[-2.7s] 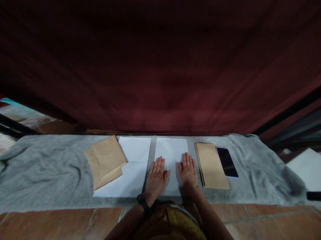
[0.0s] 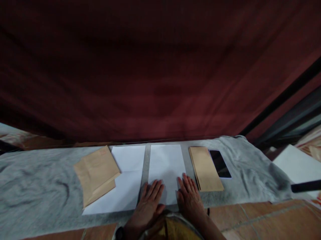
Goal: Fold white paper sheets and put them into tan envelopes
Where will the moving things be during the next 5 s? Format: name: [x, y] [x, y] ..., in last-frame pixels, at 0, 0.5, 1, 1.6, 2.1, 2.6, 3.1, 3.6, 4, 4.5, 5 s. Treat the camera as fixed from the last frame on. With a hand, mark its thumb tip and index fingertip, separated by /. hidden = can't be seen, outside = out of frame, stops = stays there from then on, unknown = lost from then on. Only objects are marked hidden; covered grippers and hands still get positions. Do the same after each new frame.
left hand: [161, 205]/[165, 187] [153, 201]/[161, 194] [167, 209]/[168, 189] [169, 209]/[171, 187] [169, 202]/[171, 184] [165, 182]/[162, 169] [165, 166]/[165, 155] [163, 157]/[160, 148] [162, 157]/[158, 148] [166, 166]/[165, 156] [159, 194]/[159, 179]
right hand: [180, 193]/[179, 179] [189, 188]/[182, 179] [177, 191]/[170, 181] [177, 197]/[175, 183] [173, 184]/[172, 172] [171, 176]/[173, 166] [171, 164]/[170, 156] [171, 152]/[173, 146] [175, 159]/[178, 151] [174, 183]/[173, 171] [178, 186]/[181, 172]

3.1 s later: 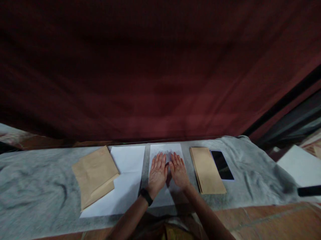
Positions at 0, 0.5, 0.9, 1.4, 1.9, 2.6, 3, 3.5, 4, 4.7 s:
left hand: [165, 167]/[165, 156] [163, 158]/[160, 149] [162, 158]/[159, 149] [166, 168]/[165, 157] [160, 197]/[159, 180] [150, 199]/[159, 194] [149, 207]/[158, 206] [147, 194]/[152, 186] [149, 183]/[149, 188] [150, 177]/[149, 166]
right hand: [172, 166]/[170, 156] [172, 153]/[173, 146] [175, 160]/[179, 152] [175, 186]/[174, 173] [178, 189]/[182, 174] [190, 186]/[186, 178] [193, 198]/[193, 181] [189, 189]/[186, 186] [186, 182]/[184, 176] [187, 177]/[187, 167]

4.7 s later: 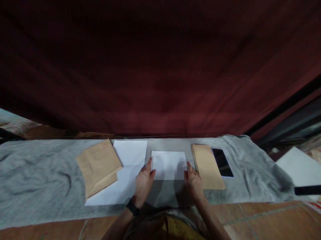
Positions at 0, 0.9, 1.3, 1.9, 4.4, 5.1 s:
left hand: [151, 171]/[150, 160] [162, 162]/[158, 153] [161, 163]/[161, 154] [162, 165]/[159, 155] [159, 167]/[154, 152] [158, 168]/[157, 156]
right hand: [188, 173]/[188, 163] [176, 160]/[181, 152] [165, 167]/[166, 158] [177, 166]/[183, 157] [178, 178]/[172, 182] [173, 169]/[173, 160]

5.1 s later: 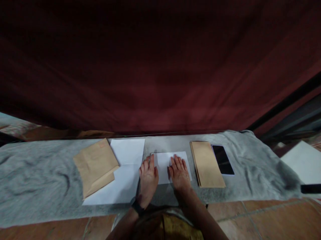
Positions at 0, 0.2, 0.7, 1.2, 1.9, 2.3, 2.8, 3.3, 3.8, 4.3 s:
left hand: [155, 167]/[154, 155] [170, 168]/[168, 157] [167, 168]/[169, 157] [161, 167]/[161, 155] [171, 174]/[173, 161] [166, 172]/[163, 160] [170, 174]/[170, 164] [172, 171]/[173, 161] [162, 164]/[160, 153] [166, 173]/[169, 161]
right hand: [171, 168]/[171, 158] [173, 169]/[171, 159] [171, 165]/[170, 156] [175, 164]/[181, 154] [169, 166]/[167, 157] [174, 168]/[176, 157] [176, 170]/[180, 158] [176, 170]/[180, 158] [176, 169]/[180, 158] [167, 168]/[167, 157]

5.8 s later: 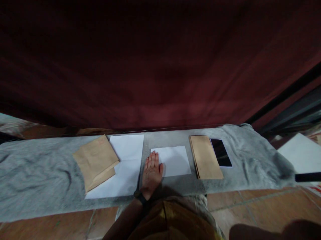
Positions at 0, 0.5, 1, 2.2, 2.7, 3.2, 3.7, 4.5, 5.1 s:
left hand: [161, 166]/[157, 154] [161, 165]/[158, 154] [161, 165]/[158, 153] [158, 163]/[154, 153] [168, 173]/[172, 160] [167, 169]/[166, 157] [168, 169]/[164, 156] [169, 168]/[166, 156] [162, 158]/[161, 149]

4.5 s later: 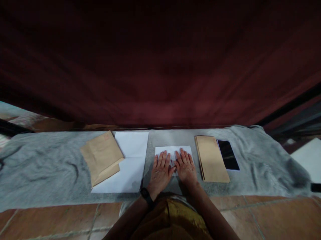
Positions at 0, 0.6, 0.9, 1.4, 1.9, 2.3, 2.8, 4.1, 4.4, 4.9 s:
white paper sheet: [174, 161] [173, 161] [173, 161] [173, 161] [171, 163] [164, 151] [167, 158] [169, 153] stops
left hand: [173, 168]/[171, 155] [166, 157]/[166, 147] [164, 151]/[165, 146] [166, 152]/[165, 148] [164, 153]/[162, 152] [158, 157]/[155, 157] [158, 163]/[157, 161] [159, 155]/[159, 154] [158, 155]/[157, 149] [169, 158]/[170, 150]
right hand: [176, 162]/[176, 152] [177, 162]/[176, 152] [176, 162]/[176, 152] [178, 163]/[177, 153] [181, 164]/[178, 154] [182, 170]/[179, 157] [186, 176]/[175, 164] [182, 158]/[182, 150] [181, 159]/[182, 151] [181, 159]/[181, 153]

